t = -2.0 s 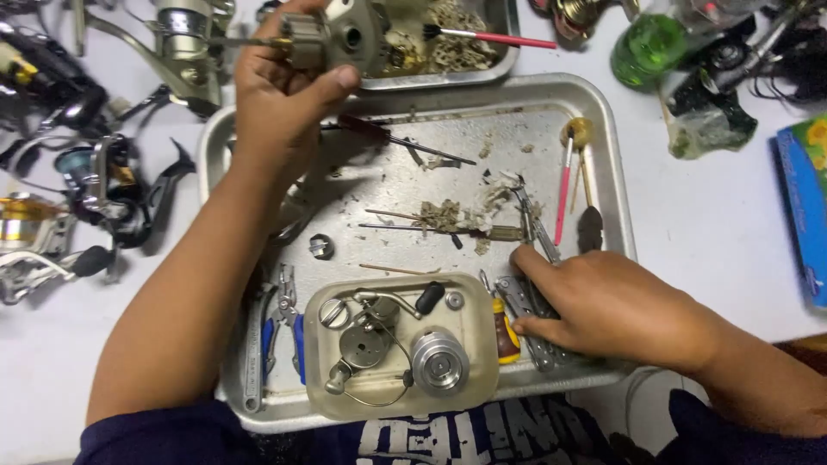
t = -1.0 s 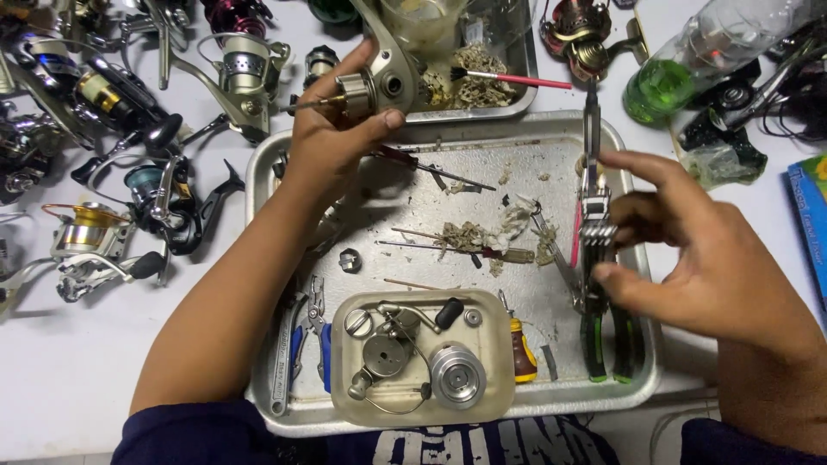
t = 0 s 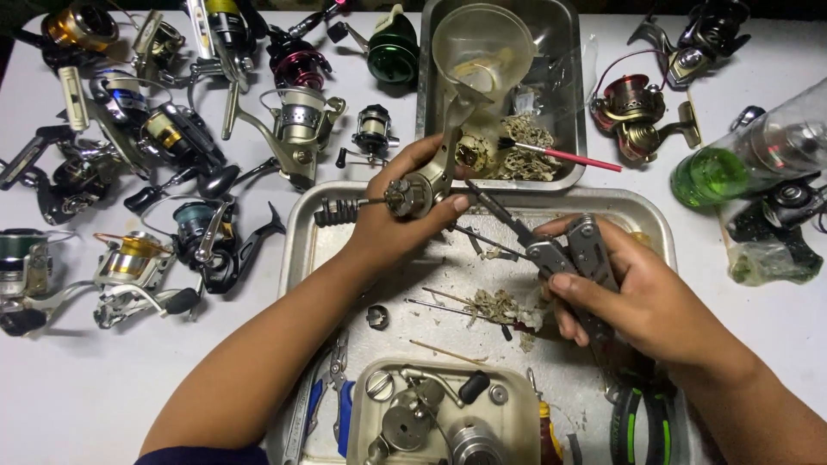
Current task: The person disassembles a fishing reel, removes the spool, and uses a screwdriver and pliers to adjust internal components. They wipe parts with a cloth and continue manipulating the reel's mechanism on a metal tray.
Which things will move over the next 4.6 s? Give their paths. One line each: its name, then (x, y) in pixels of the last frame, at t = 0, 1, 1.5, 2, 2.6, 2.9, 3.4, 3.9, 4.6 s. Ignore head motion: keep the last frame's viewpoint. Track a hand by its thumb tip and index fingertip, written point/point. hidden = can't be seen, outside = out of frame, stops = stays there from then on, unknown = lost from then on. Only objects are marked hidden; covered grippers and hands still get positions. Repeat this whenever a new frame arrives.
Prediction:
silver fishing reel body: (421, 189) (435, 203) (438, 207) (439, 210) (436, 227) (435, 229) (438, 227) (440, 235) (445, 235)
gray multitool with screwdriver bit: (569, 265) (571, 268) (573, 268) (576, 275) (577, 280) stops
left hand: (467, 205)/(454, 143) (477, 221)/(468, 154) (479, 225)/(472, 160) (477, 232)/(472, 169) (483, 246)/(473, 154) (482, 245)/(478, 160) (479, 246)/(477, 161) (484, 255)/(477, 165) (490, 254)/(488, 170)
right hand: (555, 284)/(539, 236) (556, 286)/(533, 246) (560, 286)/(536, 250) (560, 293)/(534, 251) (568, 291)/(536, 260) (563, 294)/(534, 266) (560, 291)/(535, 262) (564, 301)/(538, 272) (563, 306)/(548, 265)

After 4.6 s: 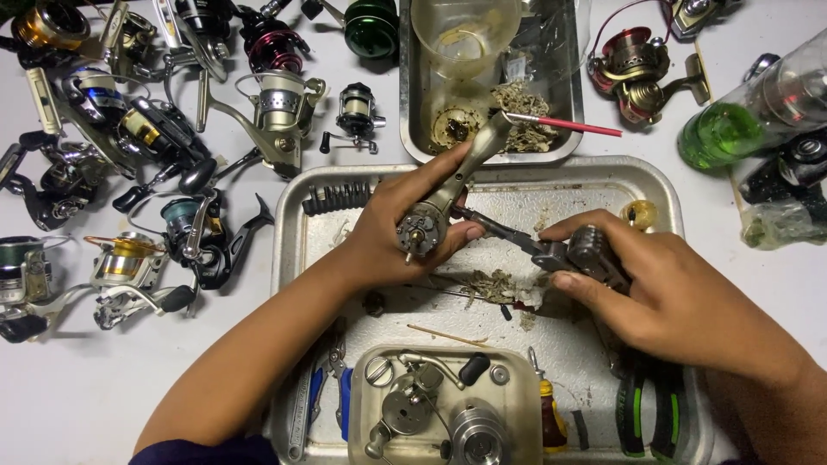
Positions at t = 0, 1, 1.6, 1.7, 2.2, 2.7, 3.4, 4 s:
silver fishing reel body: (432, 217) (422, 192) (423, 204) (422, 203) (419, 206) (425, 215) (420, 199) (384, 163)
gray multitool with screwdriver bit: (575, 258) (581, 250) (578, 259) (577, 259) (576, 260) (580, 260) (557, 257) (583, 249)
left hand: (481, 234)/(471, 144) (472, 221)/(442, 116) (475, 229)/(448, 124) (475, 228)/(450, 126) (476, 225)/(445, 125) (478, 237)/(454, 136) (474, 221)/(449, 122) (418, 179)/(411, 98)
right hand: (560, 284)/(545, 241) (565, 269)/(546, 212) (562, 267)/(533, 225) (562, 266)/(533, 226) (565, 265)/(533, 223) (558, 271)/(535, 217) (592, 272)/(532, 223) (569, 257)/(551, 212)

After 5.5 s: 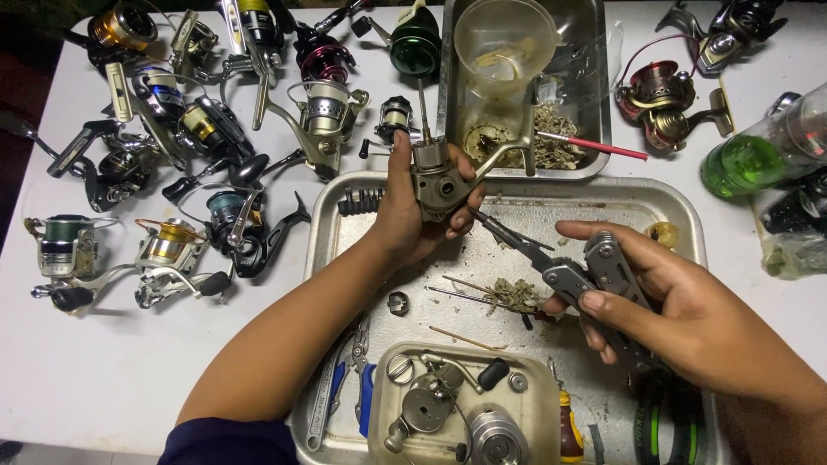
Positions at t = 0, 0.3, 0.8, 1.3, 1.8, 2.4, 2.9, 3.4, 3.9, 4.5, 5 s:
silver fishing reel body: (441, 187) (451, 186) (459, 184) (456, 190) (457, 192) (451, 203) (454, 213) (457, 218) (459, 206) (430, 177) (427, 191)
gray multitool with screwdriver bit: (591, 284) (580, 280) (569, 279) (567, 280) (570, 279) (565, 293) (568, 294) (570, 297) (554, 301) (580, 295) (553, 285)
left hand: (401, 135)/(466, 179) (414, 140)/(470, 175) (421, 154)/(486, 191) (424, 159)/(486, 186) (427, 165)/(484, 187) (413, 184)/(478, 196) (415, 198)/(482, 207) (420, 201)/(483, 204) (424, 192)/(482, 194) (387, 140)/(452, 168) (389, 150)/(451, 181)
right hand: (588, 299)/(554, 225) (575, 295)/(550, 224) (560, 292)/(533, 229) (558, 295)/(533, 237) (554, 300)/(538, 237) (557, 298)/(521, 251) (556, 303)/(534, 269) (551, 312)/(542, 277) (558, 322)/(546, 282) (603, 331)/(576, 258) (538, 302)/(522, 269)

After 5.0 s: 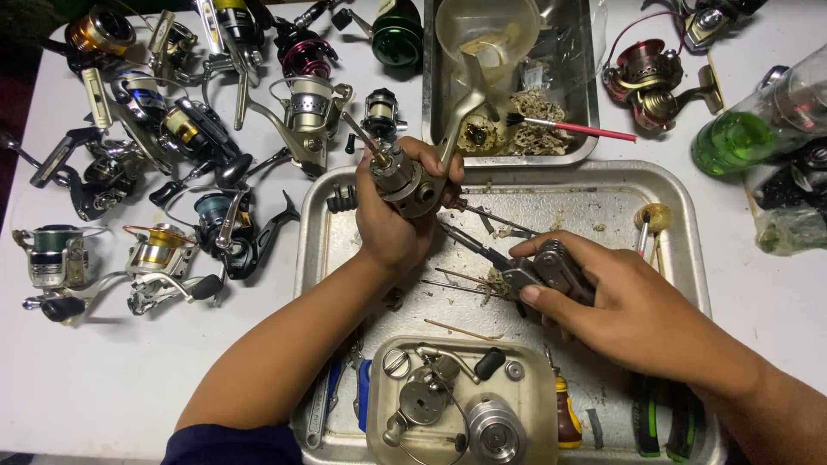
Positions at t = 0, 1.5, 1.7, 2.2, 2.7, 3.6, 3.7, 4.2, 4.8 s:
silver fishing reel body: (411, 185) (528, 200) (502, 205) (432, 167) (429, 175) (434, 183) (435, 183) (436, 189) (439, 197)
gray multitool with screwdriver bit: (543, 274) (625, 198) (644, 191) (604, 224) (590, 235) (583, 236) (582, 237) (586, 246) (591, 258)
left hand: (370, 145)/(435, 173) (537, 230)/(534, 206) (525, 239)/(520, 185) (479, 174)/(470, 127) (479, 174)/(479, 130) (485, 182)/(481, 137) (487, 180)/(485, 137) (486, 188)/(487, 144) (493, 197)/(495, 149)
right hand: (528, 291)/(512, 259) (563, 214)/(608, 163) (585, 203)/(623, 154) (591, 245)/(581, 190) (580, 257)/(572, 197) (573, 258)/(558, 199) (572, 255)/(554, 200) (586, 257)/(546, 212) (582, 263)/(549, 222)

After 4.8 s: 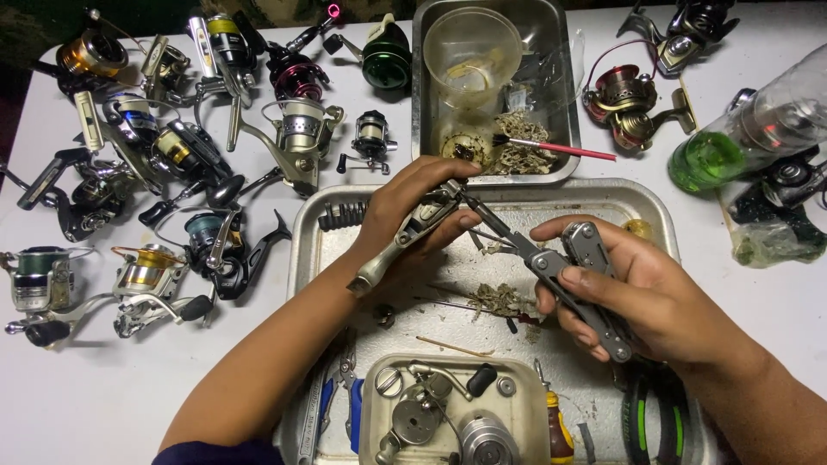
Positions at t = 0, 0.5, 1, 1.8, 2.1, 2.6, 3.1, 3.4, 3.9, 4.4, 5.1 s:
silver fishing reel body: (426, 216) (429, 219) (433, 206) (405, 159) (408, 157) (407, 159) (398, 149) (345, 129) (334, 128) (340, 131) (374, 147)
gray multitool with screwdriver bit: (572, 274) (574, 267) (556, 247) (588, 345) (574, 364) (586, 366) stops
thin red-handled screwdriver: (485, 311) (485, 311) (485, 311) (485, 311) (485, 311) (485, 311) (509, 284) (499, 286) (487, 285) (496, 286) (509, 286)
dirty tattered wiping cloth: (501, 300) (501, 300) (501, 300) (501, 300) (501, 300) (501, 300) (521, 279) (513, 274) (508, 277) (502, 281) (515, 277)
left hand: (478, 216)/(480, 170) (482, 216)/(478, 176) (483, 203)/(471, 154) (413, 159)/(436, 152) (408, 148)/(431, 132) (397, 149)/(428, 121) (385, 138)/(416, 112) (317, 115)/(373, 102) (308, 116)/(354, 114) (317, 118)/(363, 109) (356, 128)/(389, 129)
right hand: (564, 278)/(533, 239) (558, 289)/(551, 239) (574, 250)/(511, 235) (585, 387)/(578, 318) (584, 398)/(561, 332) (551, 339)/(556, 327) (556, 306)/(570, 294) (506, 328)/(510, 316) (468, 290)/(463, 284) (411, 223)/(405, 218) (548, 306)/(553, 294)

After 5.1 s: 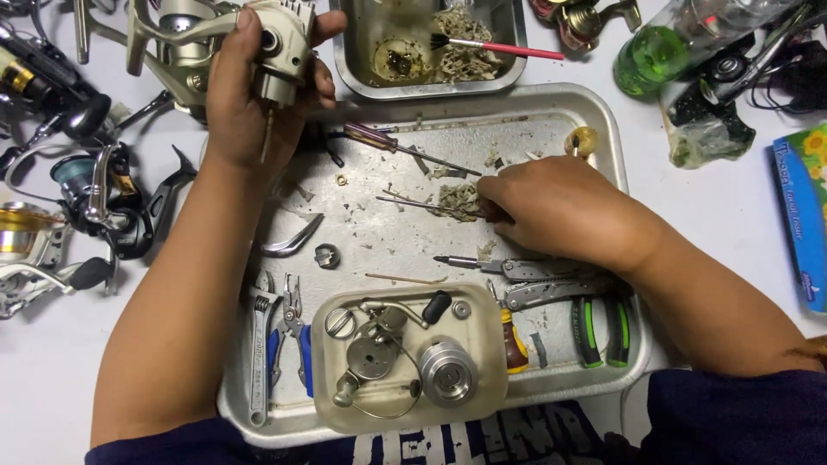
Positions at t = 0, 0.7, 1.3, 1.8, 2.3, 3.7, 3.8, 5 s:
silver fishing reel body: (280, 46) (263, 34) (266, 33) (264, 33) (265, 32) (267, 33) (268, 32) (254, 31)
thin red-handled screwdriver: (459, 211) (440, 196) (562, 95) (542, 84) (553, 58) (465, 126) (467, 125) (452, 215)
dirty tattered wiping cloth: (465, 200) (466, 204) (530, 118) (504, 103) (515, 103) (488, 128) (491, 128) (501, 128)
left hand: (249, 16)/(298, 22) (229, 12)/(285, 2) (233, 0)/(269, 12) (227, 2)/(284, 3) (232, 4)/outside (234, 3)/outside (236, 2)/outside (230, 5)/outside
right hand: (500, 226)/(504, 213) (474, 214)/(460, 200) (541, 116)/(537, 108) (512, 102)/(511, 90) (529, 76)/(531, 69) (495, 138)/(497, 126) (502, 138)/(502, 126) (470, 217)/(481, 215)

